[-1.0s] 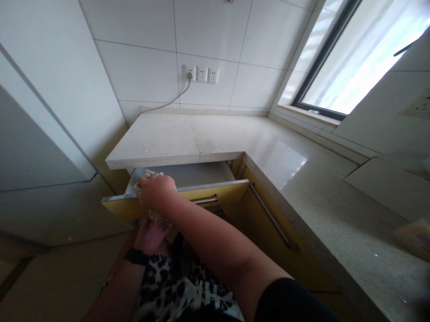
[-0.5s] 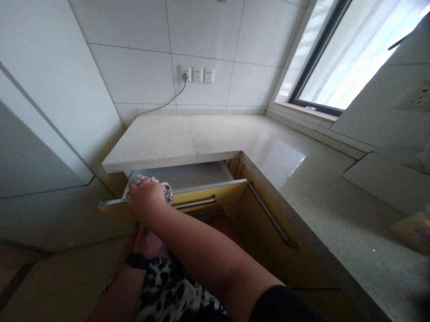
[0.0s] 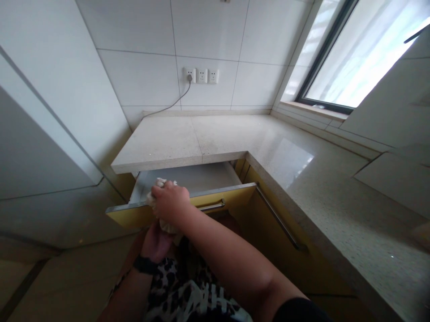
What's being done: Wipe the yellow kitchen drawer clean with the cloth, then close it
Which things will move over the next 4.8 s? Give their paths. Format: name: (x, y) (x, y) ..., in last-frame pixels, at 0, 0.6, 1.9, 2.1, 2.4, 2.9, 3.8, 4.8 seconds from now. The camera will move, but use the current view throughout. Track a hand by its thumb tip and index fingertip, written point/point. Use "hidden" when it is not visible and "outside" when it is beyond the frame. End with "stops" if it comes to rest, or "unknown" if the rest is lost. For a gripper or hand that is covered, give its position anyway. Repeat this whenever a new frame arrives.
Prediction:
grey and white patterned cloth: (161, 207) (249, 201) (133, 225) (172, 216) (239, 204) (221, 204) (247, 202) (219, 227)
yellow kitchen drawer with metal handle: (189, 194) (185, 204) (192, 202) (193, 201) (186, 203) (186, 204) (185, 203) (188, 199)
left hand: (163, 217)/(166, 211) (167, 226)/(168, 223) unknown
right hand: (154, 205)/(156, 195) (239, 189)/(243, 179) (119, 220)/(126, 205) (161, 212)/(165, 200) (231, 192)/(234, 181) (214, 201)/(217, 191) (241, 202)/(246, 188) (225, 217)/(235, 213)

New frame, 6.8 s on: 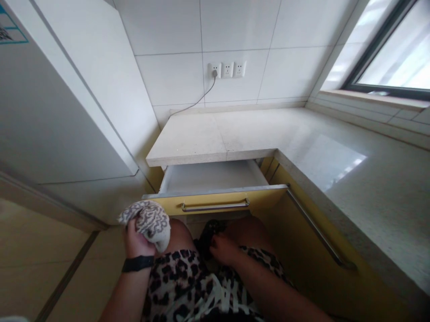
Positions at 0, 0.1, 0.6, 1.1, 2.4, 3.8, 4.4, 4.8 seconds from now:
grey and white patterned cloth: hidden (145, 218) (186, 210) (211, 208) (129, 220) (123, 232) (124, 210) (137, 221)
yellow kitchen drawer with metal handle: (214, 190) (214, 190) (214, 190) (214, 190) (214, 188) (217, 209) stops
right hand: (212, 248)/(212, 244) (212, 251)/(211, 246) (212, 255)/(210, 250) (213, 257)/(210, 252) (210, 216)/(207, 212) (211, 240)/(216, 236) stops

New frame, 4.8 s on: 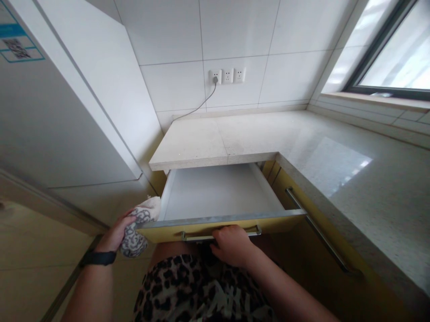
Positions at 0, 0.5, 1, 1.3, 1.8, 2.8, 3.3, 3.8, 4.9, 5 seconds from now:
grey and white patterned cloth: (139, 225) (143, 236) (142, 237) (135, 226) (144, 240) (138, 220) (149, 207) (148, 212) (151, 211) (152, 210)
yellow kitchen drawer with metal handle: (219, 215) (219, 215) (218, 214) (218, 215) (218, 215) (221, 233) hidden hidden (218, 224) (219, 223)
left hand: (137, 215)/(144, 211) (139, 218)/(144, 218) (138, 218)/(141, 218) (129, 210)/(131, 210) (142, 219)/(145, 220) (137, 203)/(138, 202) (151, 189)/(151, 190) (147, 194)/(148, 195) (153, 197)/(152, 195) (154, 196)/(153, 194)
right hand: (213, 245)/(219, 242) (214, 244)/(219, 242) (214, 244)/(219, 243) (214, 243)/(219, 243) (215, 242)/(220, 242) (214, 274)/(217, 271) unknown

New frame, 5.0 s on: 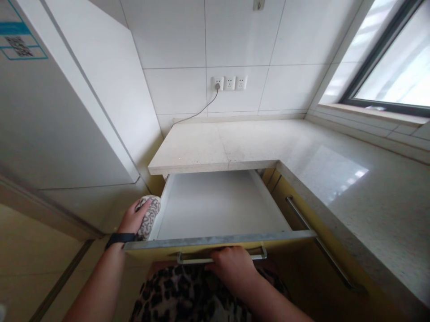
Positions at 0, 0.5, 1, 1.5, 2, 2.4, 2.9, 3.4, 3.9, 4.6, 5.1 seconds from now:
grey and white patterned cloth: (148, 216) (145, 221) (152, 209) (153, 208) (153, 208) (153, 208) (147, 220) (153, 207) (147, 217) (112, 221) (106, 222)
yellow kitchen drawer with metal handle: (218, 232) (220, 243) (221, 238) (221, 235) (219, 234) (219, 233) (221, 233) (220, 233) (219, 233) (217, 215) (214, 197)
left hand: (151, 201)/(150, 199) (147, 203)/(148, 203) (153, 194)/(153, 196) (154, 193)/(154, 195) (154, 194)/(154, 197) (158, 197)/(156, 195) (155, 216)/(153, 216) (164, 196)/(160, 194) (157, 205)/(155, 204) (108, 210)/(91, 213) (105, 216)/(83, 221)
right hand: (209, 270)/(217, 264) (211, 284)/(215, 280) (213, 272)/(216, 269) (213, 268)/(218, 266) (212, 265)/(217, 264) (212, 263)/(217, 262) (214, 263)/(217, 264) (215, 263)/(215, 261) (215, 262)/(214, 261) (209, 238)/(216, 238) (205, 214)/(214, 215)

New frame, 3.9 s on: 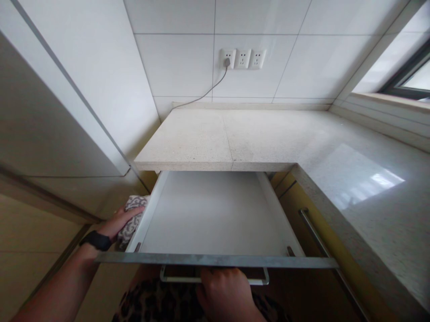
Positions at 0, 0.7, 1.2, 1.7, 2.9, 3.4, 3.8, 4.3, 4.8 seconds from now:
grey and white patterned cloth: (132, 220) (85, 229) (66, 238) (100, 236) hidden (123, 239) (132, 241) (128, 218) (183, 153)
yellow kitchen drawer with metal handle: (214, 246) (214, 224) (212, 202) (212, 189) (214, 179) (214, 177) (214, 177) (218, 181) (218, 181)
left hand: (144, 207)/(143, 203) (77, 217)/(58, 217) (62, 232)/(34, 236) (93, 225)/(82, 222) unknown
right hand: (206, 286)/(205, 283) (201, 258)/(209, 256) (199, 225)/(210, 225) (200, 203)/(210, 203) (202, 183)/(209, 184) (203, 181)/(209, 181) (206, 180)/(207, 180) (242, 194)/(238, 194) (299, 165)/(296, 159)

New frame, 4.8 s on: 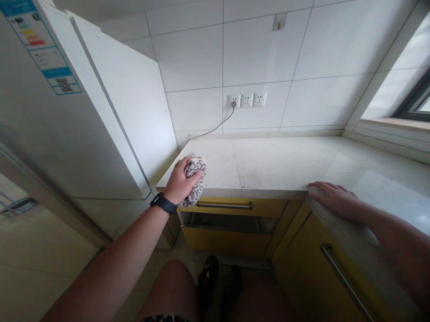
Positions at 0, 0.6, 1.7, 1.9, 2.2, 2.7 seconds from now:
grey and white patterned cloth: (195, 180) (228, 168) (233, 161) (233, 160) (234, 160) (240, 163)
left hand: (200, 171)/(197, 160) (235, 165)/(229, 160) (248, 160)/(241, 157) (248, 160)/(242, 157) (248, 160)/(241, 157) (257, 156)/(245, 148)

